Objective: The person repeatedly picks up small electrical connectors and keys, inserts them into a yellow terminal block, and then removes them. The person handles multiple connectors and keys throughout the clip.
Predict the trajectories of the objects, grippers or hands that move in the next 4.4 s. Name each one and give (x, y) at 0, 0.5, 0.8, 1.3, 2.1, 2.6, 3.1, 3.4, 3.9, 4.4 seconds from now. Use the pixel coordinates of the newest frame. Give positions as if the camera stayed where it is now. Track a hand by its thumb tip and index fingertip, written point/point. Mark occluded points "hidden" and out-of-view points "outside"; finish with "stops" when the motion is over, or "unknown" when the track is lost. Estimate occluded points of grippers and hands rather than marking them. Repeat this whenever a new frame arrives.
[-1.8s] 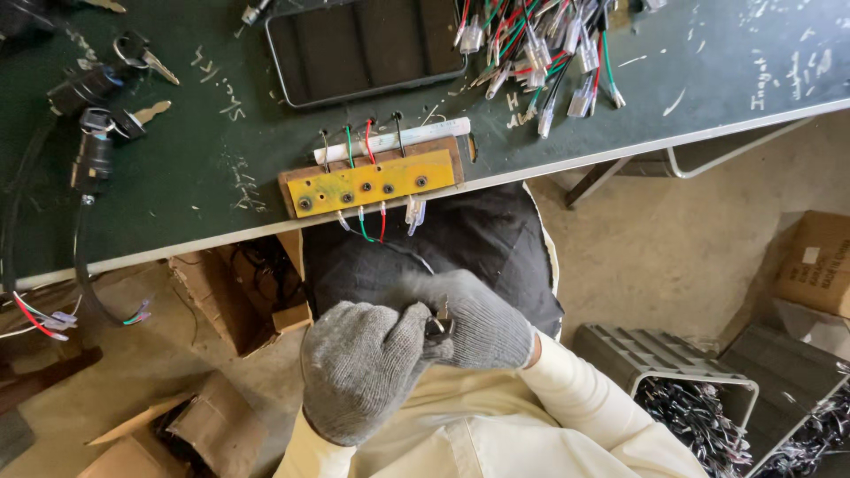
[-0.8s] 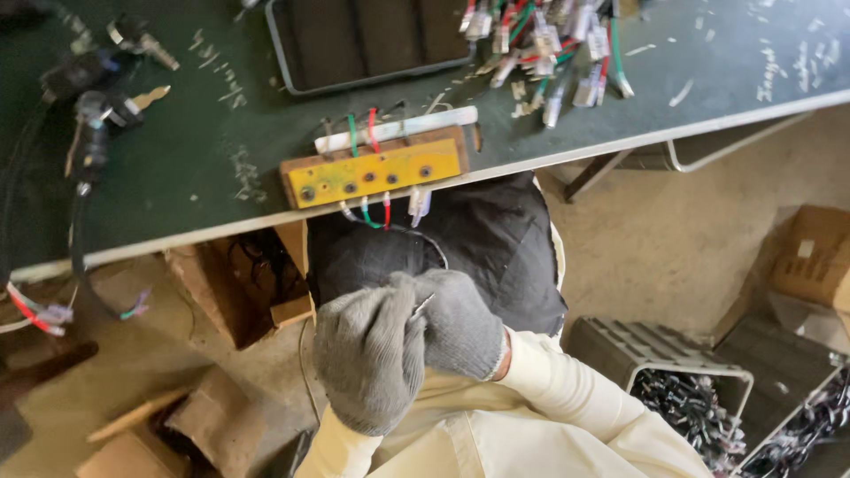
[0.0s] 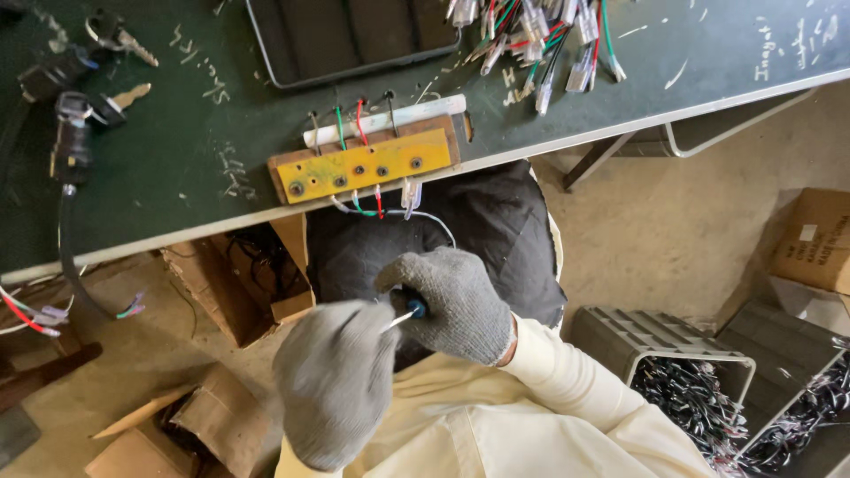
black ignition switch with wires: (412, 305) (406, 302) (449, 357) (737, 347) hidden hidden hidden hidden hidden hidden
black-headed keys on a ring: (396, 321) (387, 305) (416, 381) hidden hidden hidden hidden hidden hidden hidden
black ignition switch with keys and wires: (72, 143) (72, 143) (72, 143) (72, 143) (72, 143) (210, 180) (592, 267) (549, 324) (490, 279) (482, 284)
left hand: (393, 330)/(382, 309) (423, 311)/(421, 296) (436, 355)/(426, 322) (508, 314)/(501, 304) (158, 204)/(103, 190) (231, 253)/(231, 272) (362, 305)/(329, 275) (333, 278)/(317, 262) (419, 296)/(411, 280) (407, 283)/(411, 272)
right hand: (390, 302)/(385, 288) (395, 321)/(395, 303) (428, 386)/(411, 373) (642, 403)/(729, 262) (481, 276)/(479, 215) (454, 329)/(433, 263) (626, 267)/(576, 309) (523, 347)/(518, 363) (443, 296)/(436, 285) (442, 299)/(440, 274)

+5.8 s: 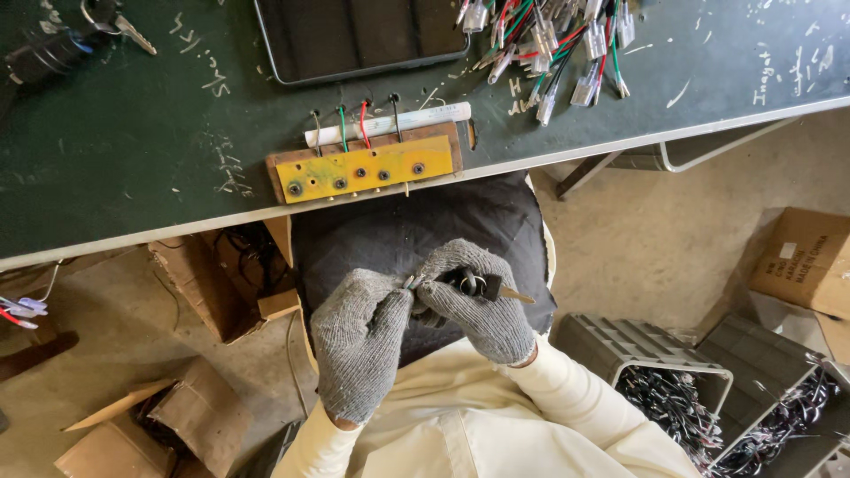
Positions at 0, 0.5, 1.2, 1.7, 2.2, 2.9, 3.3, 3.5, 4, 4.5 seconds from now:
black ignition switch with keys and wires: (467, 283) (472, 279) (471, 265) (465, 227) stops
left hand: (403, 293)/(402, 292) (408, 291)/(403, 287) (387, 271)/(379, 263) (384, 265)/(382, 260) (374, 249)/(368, 247) (378, 243)/(366, 251) (380, 239)/(365, 248) (378, 239)/(364, 247) (376, 233)/(362, 241) (381, 219)/(367, 229)
right hand: (423, 289)/(425, 281) (428, 284)/(432, 278) (432, 278)/(423, 262) (414, 222)/(416, 232) (412, 212)/(414, 224) (411, 216)/(410, 219) (411, 217)/(410, 226) (410, 215)/(408, 227) (408, 216)/(406, 221) (407, 217)/(403, 219)

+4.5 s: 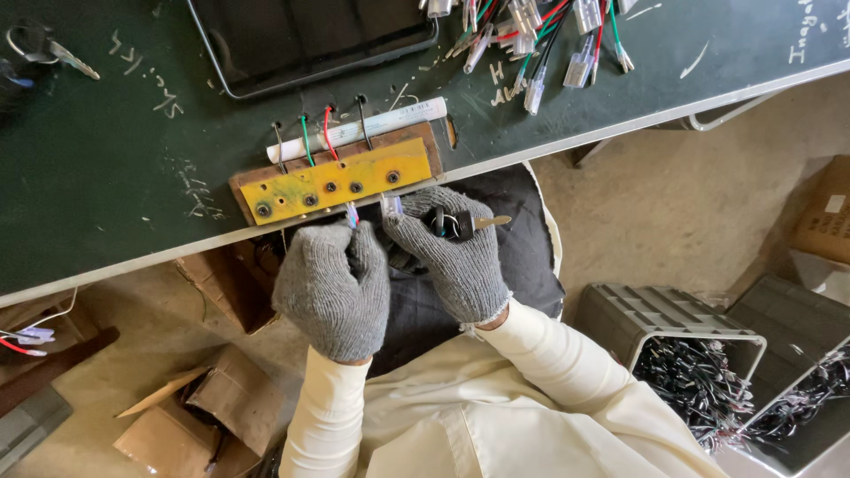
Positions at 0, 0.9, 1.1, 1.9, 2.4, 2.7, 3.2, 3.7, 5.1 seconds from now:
black ignition switch with keys and wires: (449, 224) (453, 222) (454, 222) (474, 252) (415, 315) (404, 313) (387, 309) (393, 312) (400, 303)
left hand: (366, 222)/(351, 236) (340, 233)/(329, 244) (337, 226)/(326, 240) (312, 221)/(305, 242) (423, 326)/(384, 298) (433, 329)/(425, 307) (397, 317)/(373, 300) (383, 299)/(358, 321) (390, 294)/(365, 316)
right hand: (393, 219)/(390, 219) (395, 217)/(393, 208) (400, 218)/(395, 208) (421, 249)/(410, 250) (391, 321)/(367, 245) (385, 318)/(357, 233) (378, 308)/(348, 252) (373, 316)/(373, 299) (384, 303)/(372, 271)

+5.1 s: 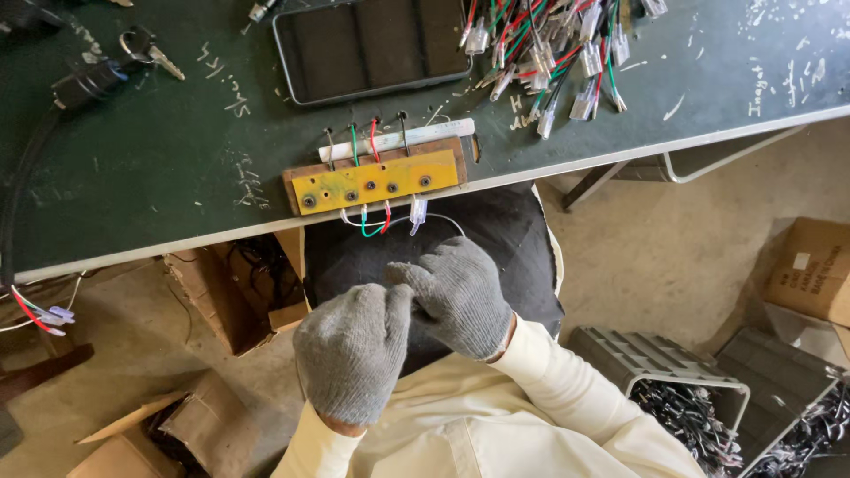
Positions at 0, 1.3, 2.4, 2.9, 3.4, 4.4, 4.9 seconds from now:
black ignition switch with keys and wires: (89, 85) (89, 85) (89, 85) (89, 85) (181, 90) (547, 272) (550, 325)
left hand: (409, 295)/(384, 315) (412, 292)/(404, 267) (612, 161)/(579, 62) (200, 182)/(172, 168) (165, 134)/(132, 140) (385, 306)/(368, 307) (361, 275)/(353, 265)
right hand: (400, 307)/(393, 274) (396, 317)/(399, 294) (643, 330)/(734, 208) (492, 194)/(520, 161) (485, 197)/(498, 168) (558, 296)/(527, 317) (547, 378)/(523, 402)

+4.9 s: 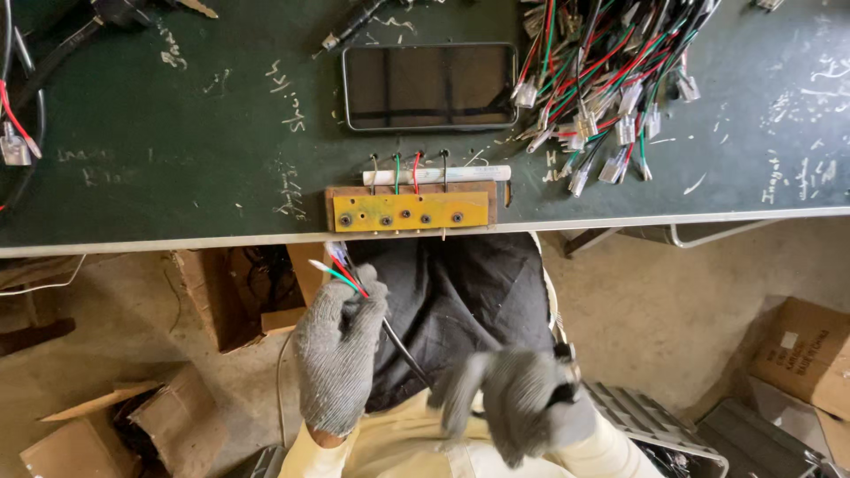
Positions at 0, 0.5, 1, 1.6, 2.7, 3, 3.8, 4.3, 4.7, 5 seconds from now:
black ignition switch with keys and wires: (563, 378) (506, 316) (499, 304) (501, 304) (494, 329) (499, 317) (498, 313) (501, 316) (499, 313) (493, 313)
left hand: (379, 297)/(371, 286) (423, 330)/(415, 314) (432, 331)/(425, 313) (398, 318)/(408, 299) (436, 337)/(446, 308) (433, 323)/(430, 318) stops
right hand: (562, 434)/(530, 453) (453, 328)/(445, 302) (465, 313)/(456, 308) (463, 307)/(459, 306) (442, 334)/(446, 315) (450, 328)/(451, 310) (451, 326)/(456, 311) (455, 327)/(462, 312) (451, 324)/(456, 311) (446, 326)/(448, 313)

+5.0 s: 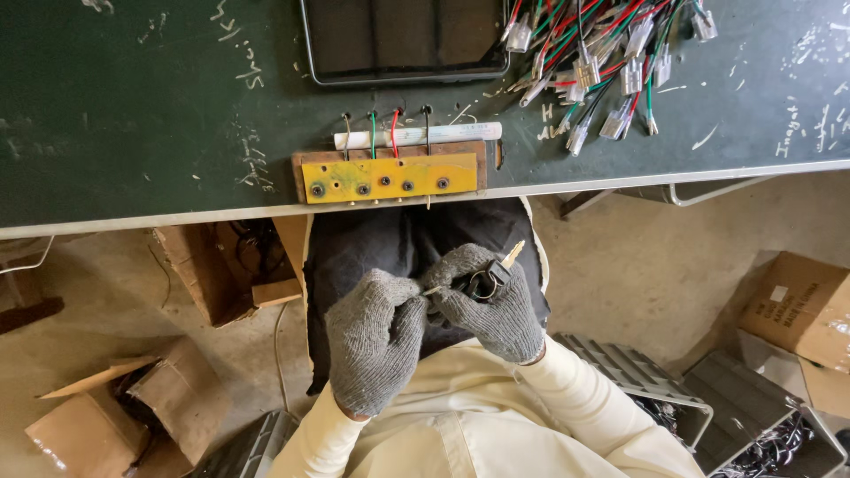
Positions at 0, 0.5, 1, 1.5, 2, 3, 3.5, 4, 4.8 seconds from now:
black ignition switch with keys and wires: (483, 283) (496, 285) (487, 285) (493, 290) (488, 292) (484, 265) (482, 258) (479, 230) (482, 221)
left hand: (419, 295)/(413, 293) (418, 286)/(414, 283) (423, 290)/(415, 286) (425, 294)/(416, 288) (423, 296)/(413, 292) (402, 283)/(402, 263) (397, 273)/(395, 270) (398, 265)/(398, 264) (362, 232)/(353, 241)
right hand: (435, 297)/(437, 283) (440, 294)/(447, 278) (433, 297)/(437, 283) (439, 299)/(444, 286) (434, 300)/(439, 285) (448, 281)/(433, 272) (442, 267)/(430, 255) (429, 229)/(421, 231) (429, 219)/(428, 208)

